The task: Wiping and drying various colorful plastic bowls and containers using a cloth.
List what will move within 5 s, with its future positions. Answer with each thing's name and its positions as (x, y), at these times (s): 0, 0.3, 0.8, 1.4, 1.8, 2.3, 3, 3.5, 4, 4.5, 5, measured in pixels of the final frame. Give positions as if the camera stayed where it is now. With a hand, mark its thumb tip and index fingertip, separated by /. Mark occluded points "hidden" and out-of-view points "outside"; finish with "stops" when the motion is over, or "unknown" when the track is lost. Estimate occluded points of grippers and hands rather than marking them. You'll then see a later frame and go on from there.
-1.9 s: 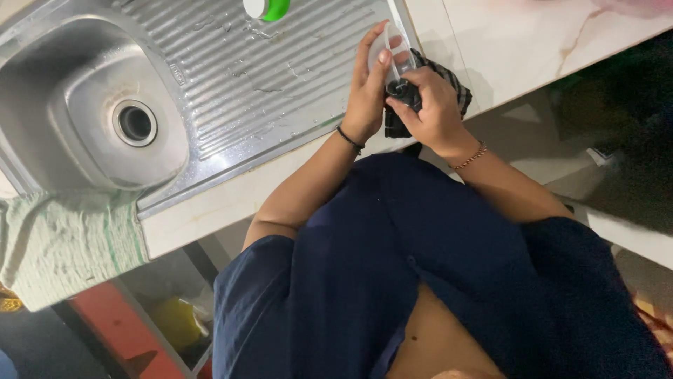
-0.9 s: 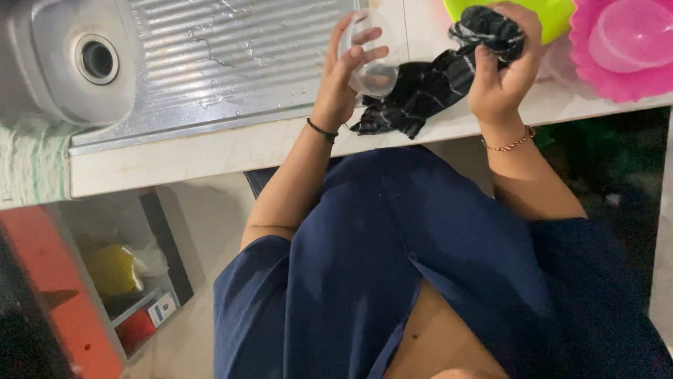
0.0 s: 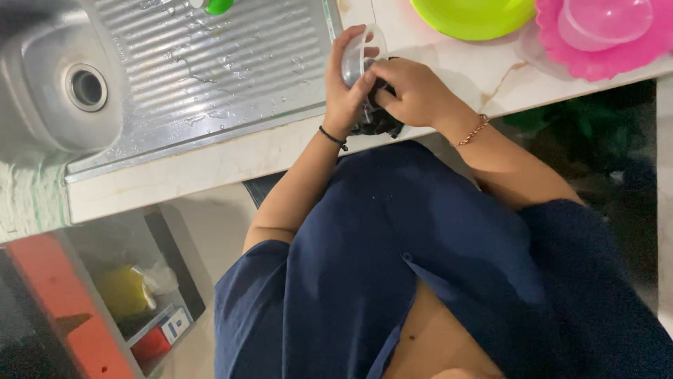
clear plastic bowl: (363, 59) (319, 32) (341, 56) (350, 75) (340, 44) (513, 6) (619, 124) stops
black checked cloth: (379, 111) (383, 91) (384, 96) (392, 102) (374, 107) (402, 84) (394, 79) (359, 115) (417, 102) (414, 115) (405, 86)
small white lid: (197, 2) (197, 2) (197, 2) (197, 2) (197, 2) (197, 2) hidden hidden (205, 20) (243, 45) (375, 92)
left hand: (374, 74)/(360, 31) (289, 38)/(304, 6) (306, 45)/(347, 24) (327, 54)/(356, 21) (308, 43)/(334, 7) (395, 96)/(383, 24) (391, 119)/(393, 81) (258, 84)/(245, 59) (223, 36)/outside (260, 58)/(253, 24) (377, 94)/(383, 67)
right hand: (377, 92)/(373, 77) (422, 72)/(419, 51) (396, 77)/(395, 55) (411, 81)/(400, 53) (405, 101)/(390, 81) (498, 64)/(487, 60) (520, 69)/(512, 52) (367, 111)/(362, 104) (377, 135)/(380, 115) (437, 115)/(447, 104) (385, 118)/(391, 79)

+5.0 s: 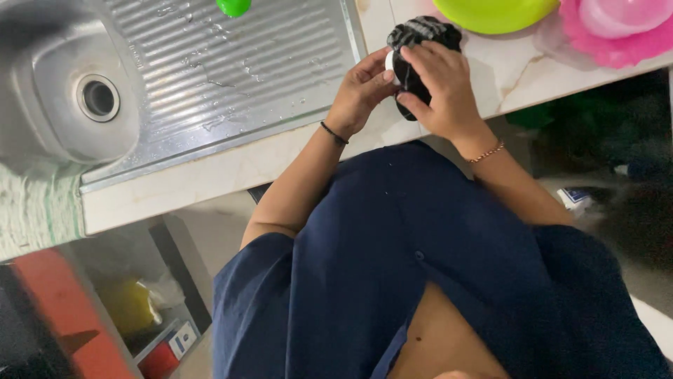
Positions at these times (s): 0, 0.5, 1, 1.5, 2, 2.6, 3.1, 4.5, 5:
black checked cloth: (421, 58) (420, 84) (419, 89) (430, 86) (418, 80) (429, 98) (435, 75) (448, 89) (448, 89)
small white lid: (390, 65) (405, 72) (400, 70) (405, 67) (414, 83) (419, 74) (409, 57) outside hidden
left hand: (390, 74)/(396, 47) (404, 88)/(405, 54) (402, 86)/(401, 54) (402, 79)/(402, 68) (412, 95)/(410, 89) (408, 79)/(413, 79) (388, 62)/(398, 62) (447, 90)/(446, 50) (453, 91)/(450, 45)
right hand: (399, 96)/(406, 52) (430, 94)/(416, 79) (427, 93)/(414, 77) (447, 88)/(446, 65) (429, 82)/(433, 72) (440, 70)/(444, 59) (411, 93)/(405, 79) outside outside

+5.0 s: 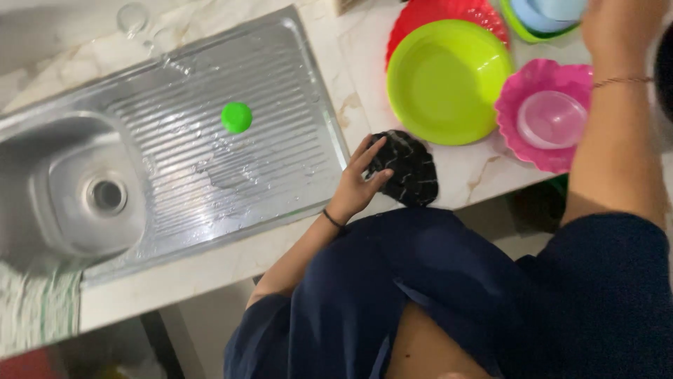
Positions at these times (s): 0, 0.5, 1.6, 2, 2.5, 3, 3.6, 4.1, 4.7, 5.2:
black checked cloth: (405, 168) (405, 168) (405, 168) (380, 157) (385, 146) (385, 151) (391, 155) (393, 163) (403, 154) (404, 154)
small green lid: (237, 118) (237, 118) (201, 128) (225, 139) (281, 144) (334, 177) (339, 155) (362, 172) (370, 172) (375, 173)
left hand: (390, 173)/(382, 139) (263, 129)/(241, 112) (210, 129)/(188, 123) (203, 144)/(217, 130) (259, 135)/(283, 125) (319, 147)/(339, 146) (326, 150)/(344, 152) (345, 168)/(354, 164) (362, 174)/(368, 174) (367, 177)/(371, 177)
right hand: (611, 9)/(609, 6) (461, 138)/(459, 128) (380, 204)/(375, 200) (351, 177)/(346, 156) (371, 153)/(379, 138) (335, 171)/(331, 161) (340, 177)/(339, 167) (390, 180)/(390, 168) (376, 159)/(379, 154) (391, 152)/(390, 159)

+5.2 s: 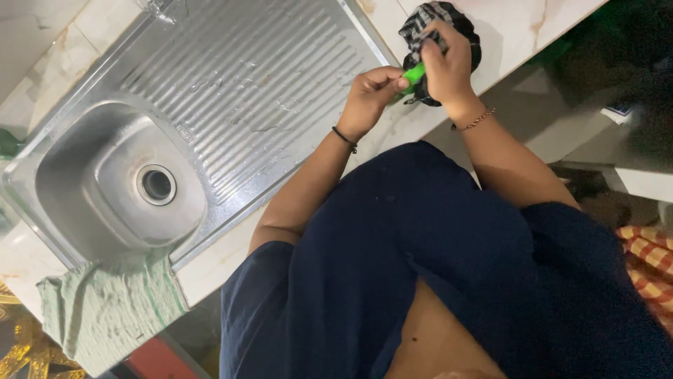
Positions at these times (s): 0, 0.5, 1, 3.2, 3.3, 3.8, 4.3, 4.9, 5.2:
black checked cloth: (440, 47) (437, 49) (437, 51) (380, 68) (383, 68) (401, 33) (408, 25) (392, 7) (422, 5)
small green lid: (413, 76) (403, 60) (396, 52) hidden hidden hidden hidden hidden hidden
clear glass mug: (163, 8) (163, 8) (163, 8) hidden hidden hidden outside (181, 17) (281, 54)
left hand: (405, 84)/(409, 82) (395, 75)/(403, 70) (377, 68)/(389, 62) (389, 86)/(386, 63) (367, 82)/(361, 64) (199, 35)/(173, 31) (156, 8)/(168, 22) (170, 45)/(192, 49) (281, 78)/(303, 76)
right hand: (427, 40)/(428, 50) (433, 46)/(426, 40) (387, 100)/(379, 77) outside (408, 13)/outside (374, 86)/(359, 61) (380, 74)/(371, 51) outside outside

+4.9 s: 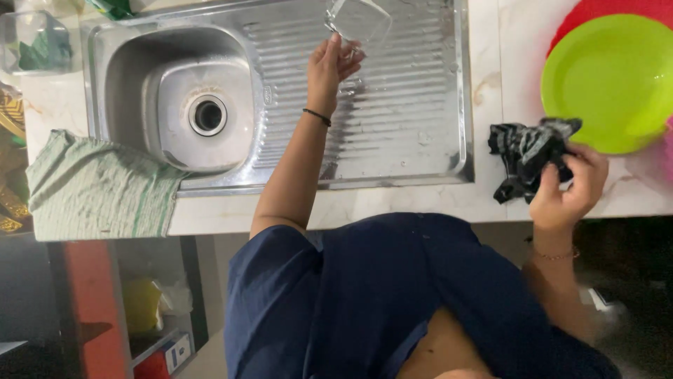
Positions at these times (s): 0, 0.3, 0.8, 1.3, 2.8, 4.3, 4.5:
black checked cloth: (531, 156) (549, 169) (482, 201) (456, 220) (432, 220) (426, 222) (460, 182)
clear glass mug: (360, 21) (427, 140) (472, 229) (438, 278) (417, 256) (413, 224) (422, 241)
left hand: (332, 33)/(343, 47) (400, 130)/(416, 141) (456, 192)/(464, 202) (427, 228)/(422, 178) (406, 187)/(419, 181) (386, 175)/(404, 166) (391, 178)/(412, 177)
right hand: (545, 158)/(555, 157) (582, 172)/(595, 165) (448, 233)/(463, 200) (470, 208)/(449, 197) (430, 235)/(419, 208) (429, 212)/(432, 193) (474, 169)/(466, 152)

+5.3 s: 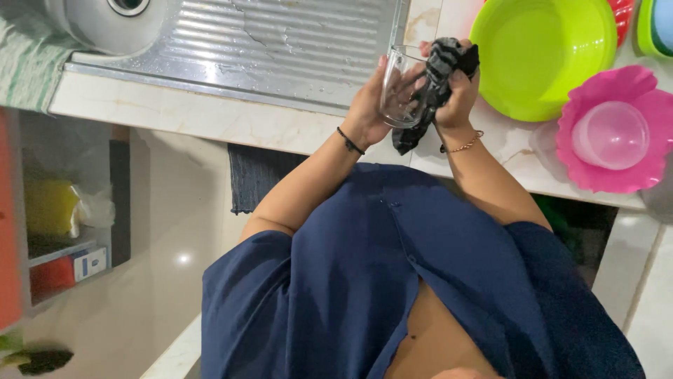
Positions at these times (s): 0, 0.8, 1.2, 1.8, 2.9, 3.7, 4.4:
black checked cloth: (436, 84) (440, 80) (396, 102) (422, 97) stops
clear glass mug: (405, 87) (406, 88) (388, 74) (364, 93) (651, 311) outside hidden
left hand: (379, 58)/(404, 71) (424, 106)/(389, 45) (363, 70)/(381, 65) (358, 85)/(362, 52) (502, 217)/(546, 182) (569, 263)/(607, 247) (536, 228)/(560, 210)
right hand: (456, 75)/(445, 51) (446, 64)/(456, 47) (396, 111)/(406, 84) (421, 127)/(444, 89) (637, 340)/(617, 336) outside (655, 341)/(649, 330)

